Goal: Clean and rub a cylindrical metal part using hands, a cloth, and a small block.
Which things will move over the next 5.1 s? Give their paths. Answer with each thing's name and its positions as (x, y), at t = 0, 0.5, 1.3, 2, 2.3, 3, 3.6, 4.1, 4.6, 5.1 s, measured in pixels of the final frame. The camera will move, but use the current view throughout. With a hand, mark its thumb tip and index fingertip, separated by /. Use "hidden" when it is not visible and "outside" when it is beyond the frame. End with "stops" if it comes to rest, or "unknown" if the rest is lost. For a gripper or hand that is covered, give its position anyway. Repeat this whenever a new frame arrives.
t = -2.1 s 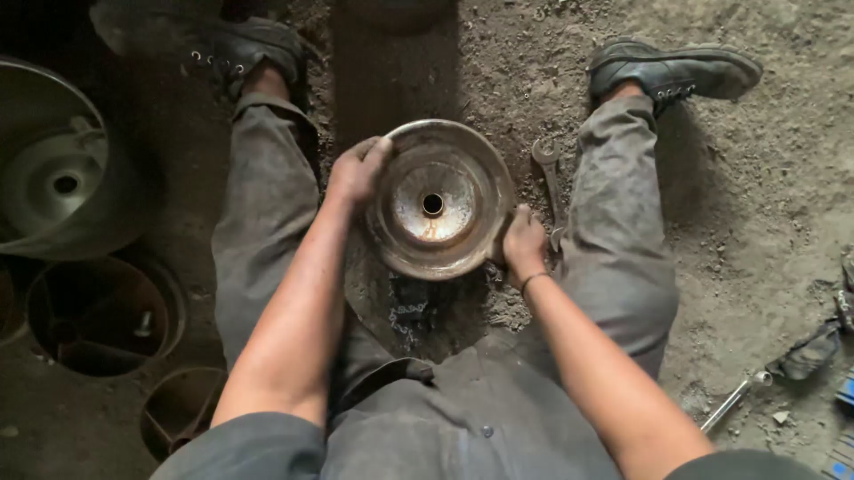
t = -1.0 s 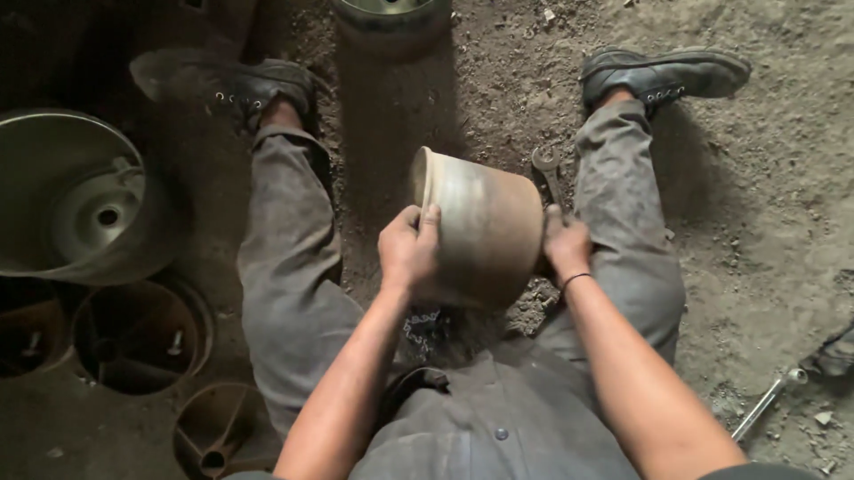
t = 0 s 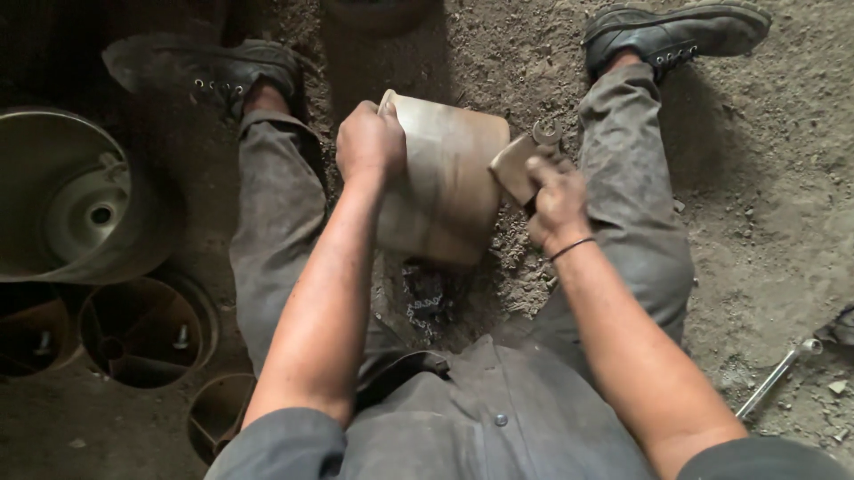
rusty metal cylinder with rim: (442, 180) (440, 180) (439, 183) (432, 206) (428, 234) (436, 213) (433, 209) (434, 212) (434, 210) (430, 205)
small brown sanding block: (522, 168) (514, 188) (495, 207) (486, 198) (489, 207) (497, 229) (486, 220) (480, 224) (487, 199) (486, 219)
left hand: (390, 101)/(384, 118) (390, 95)/(382, 114) (384, 116)/(376, 133) (379, 172)/(370, 188) (368, 226)/(369, 240) (385, 183)/(385, 192) (385, 187)/(374, 202) (383, 191)/(377, 205) stops
right hand: (535, 160)/(539, 151) (500, 192)/(518, 165) (479, 217)/(507, 173) (477, 203)/(493, 174) (467, 162)/(479, 178) (488, 246)/(506, 204) (480, 241)/(495, 192) (475, 223)/(488, 180) (480, 202)/(488, 168) (485, 226)/(488, 189)

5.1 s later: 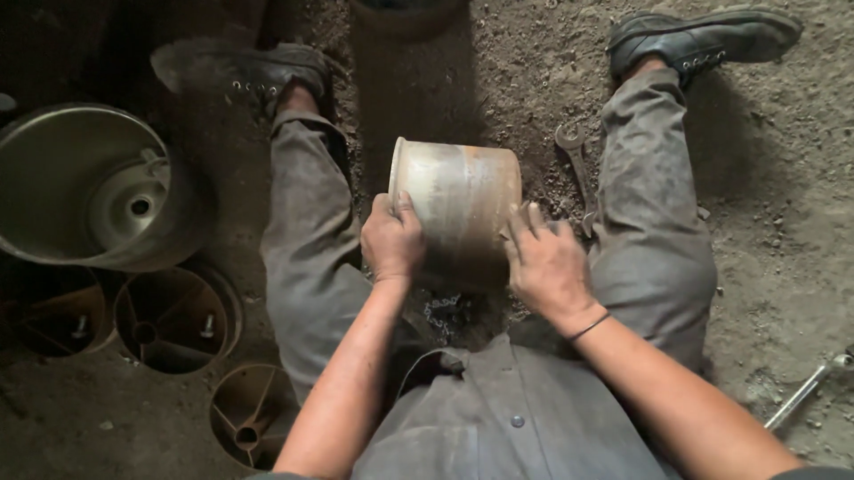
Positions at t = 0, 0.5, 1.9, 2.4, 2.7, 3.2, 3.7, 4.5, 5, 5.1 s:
small brown sanding block: (511, 232) (524, 222) (523, 187) (519, 192) (521, 175) (516, 189) (520, 230) (520, 195) (515, 238) (511, 214)
left hand: (403, 195)/(398, 212) (412, 197)/(403, 209) (410, 193)/(405, 212) (413, 171)/(408, 189) (418, 169)/(411, 189) (420, 155)/(415, 172) (425, 140)/(417, 156) stops
right hand: (509, 239)/(514, 201) (517, 252)/(508, 222) (520, 187)/(515, 173) (511, 204)/(507, 183) (517, 173)/(513, 163) (516, 195)/(515, 176) (493, 257)/(505, 214) (522, 214)/(516, 190) (507, 269)/(497, 235) (502, 233)/(496, 203)

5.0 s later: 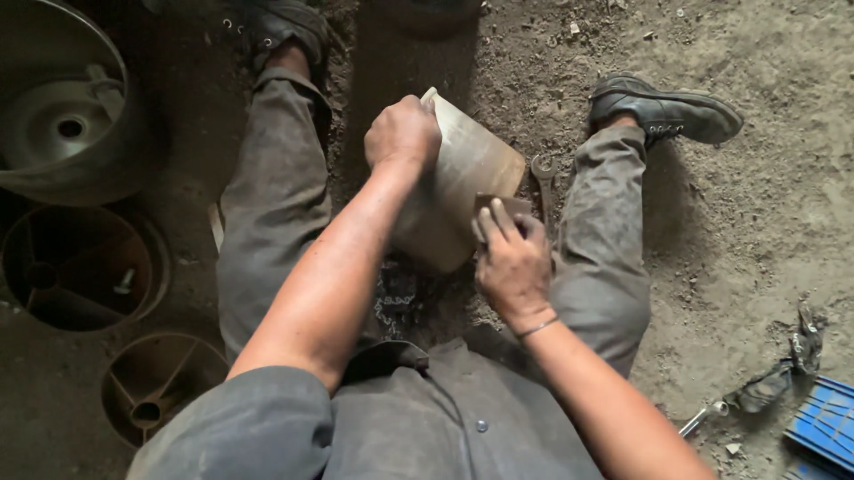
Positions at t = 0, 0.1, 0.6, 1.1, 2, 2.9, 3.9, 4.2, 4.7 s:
rusty metal cylinder with rim: (454, 180) (454, 179) (447, 181) (450, 181) (451, 176) (445, 207) (445, 189) (449, 188) (442, 190)
small brown sanding block: (502, 212) (502, 189) (504, 160) (502, 175) (502, 181) (498, 167) (510, 171) (504, 185) (498, 175)
left hand: (430, 100)/(418, 114) (432, 101)/(419, 117) (434, 101)/(419, 117) (427, 98)/(416, 116) (424, 97)/(415, 115) (397, 180)/(386, 198) (411, 144)/(393, 164) (413, 139)/(395, 163) (410, 131)/(394, 153)
right hand: (488, 241)/(486, 206) (490, 206)/(491, 176) (503, 161)/(503, 145) (496, 187)/(493, 169) (501, 201)/(497, 170) (501, 153)/(504, 166) (501, 187)/(498, 165) (500, 207)/(497, 167) (494, 182)/(495, 165)

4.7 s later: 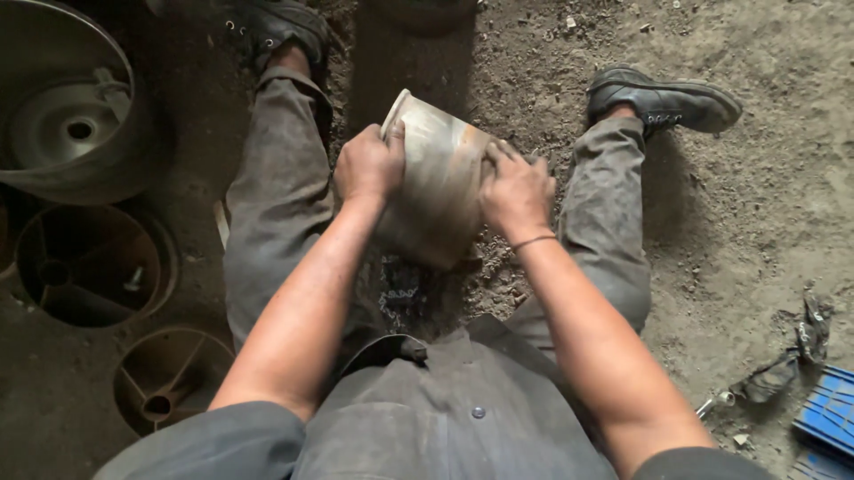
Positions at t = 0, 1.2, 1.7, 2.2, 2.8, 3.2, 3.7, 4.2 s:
small brown sanding block: (492, 163) (503, 160) (496, 147) (490, 153) (482, 152) (464, 133) (459, 131) (443, 122)
left hand: (400, 120)/(385, 143) (401, 121)/(391, 141) (399, 120)/(388, 142) (399, 109)/(391, 128) (390, 113)/(385, 132) (391, 130)/(386, 149) (386, 145)/(380, 166) (371, 161)/(376, 183)
right hand: (488, 171)/(489, 153) (499, 157)/(500, 146) (494, 148)/(499, 146) (488, 157)/(488, 141) (473, 187)/(465, 150) (459, 129)/(461, 135) (453, 127)/(454, 124) (436, 122)/(440, 122)

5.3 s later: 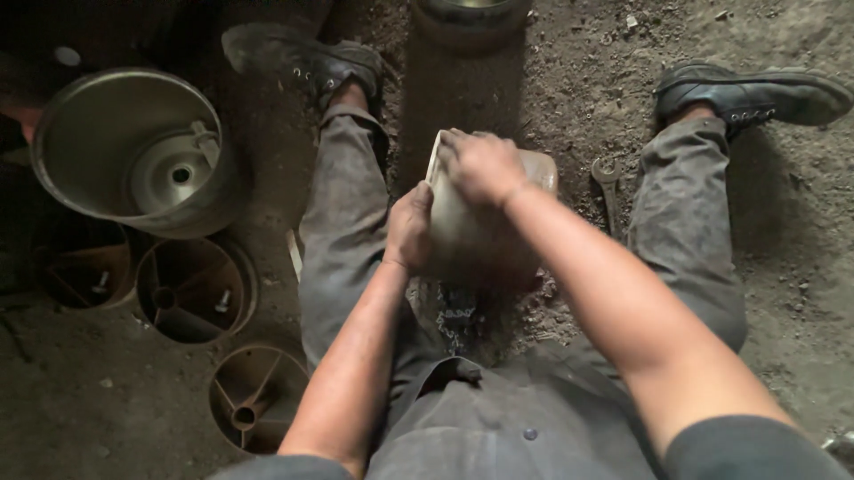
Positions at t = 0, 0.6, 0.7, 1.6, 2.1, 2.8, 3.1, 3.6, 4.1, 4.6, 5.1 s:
rusty metal cylinder with rim: (486, 213) (481, 225) (476, 226) (483, 174) (484, 228) (485, 217) (482, 195) (474, 202) (471, 199) (475, 234) (498, 211)
small brown sanding block: (452, 147) (443, 166) (439, 147) (461, 161) (458, 204) (478, 210) (490, 157) (512, 173) (512, 170) (501, 170) (553, 177)
left hand: (426, 185)/(437, 205) (419, 186)/(438, 194) (415, 187)/(434, 198) (416, 186)/(433, 199) (408, 241)/(427, 268) (415, 226)/(433, 241) (421, 190)/(429, 212) (417, 196)/(428, 224) (419, 185)/(426, 214) (418, 242)/(417, 248) (452, 224)/(439, 244)
right hand: (442, 154)/(445, 128) (434, 172)/(438, 149) (431, 149)/(437, 138) (433, 203)/(432, 161) (420, 221)/(436, 180) (452, 257)/(453, 202) (467, 184)/(483, 136) (483, 194)/(510, 149) (488, 198)/(506, 144) (483, 168)/(502, 158) (534, 162)/(534, 177)

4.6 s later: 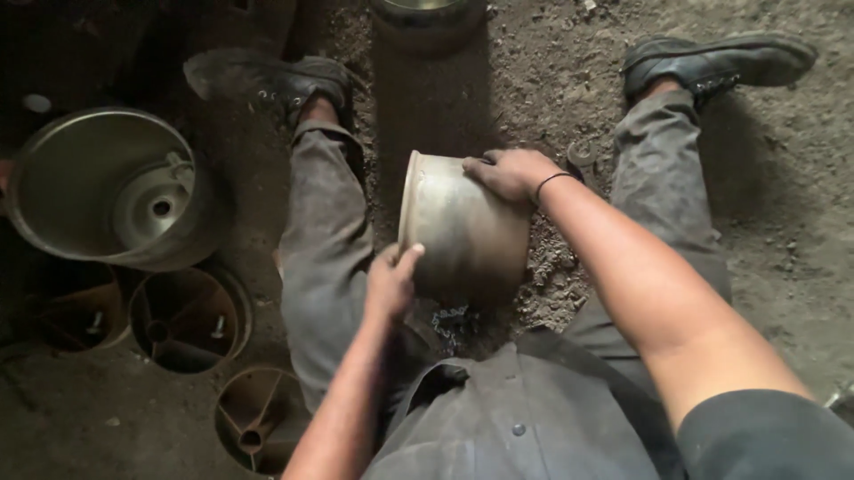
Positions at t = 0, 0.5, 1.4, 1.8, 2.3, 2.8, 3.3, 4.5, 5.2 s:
rusty metal cylinder with rim: (464, 228) (485, 203) (459, 196) (463, 195) (462, 192) (462, 187) (460, 196) (465, 231) (472, 221)
small brown sanding block: (486, 161) (535, 164) (500, 202) (501, 178) (499, 208) (490, 209) (494, 218) (519, 185) (506, 234)
left hand: (408, 240)/(408, 247) (439, 220)/(429, 241) (418, 141)/(403, 150) (418, 116)/(410, 127) (421, 113)/(409, 128) (418, 113)/(410, 126) (415, 140)/(401, 153) (432, 179)/(428, 187) (437, 157)/(432, 167)
right hand: (466, 161)/(487, 149) (514, 151)/(518, 165) (458, 262)/(479, 185) (461, 221)/(485, 154) (451, 270)/(476, 192) (445, 277)/(471, 198) (457, 273)/(475, 195) (507, 185)/(517, 185) (487, 251)/(493, 221)

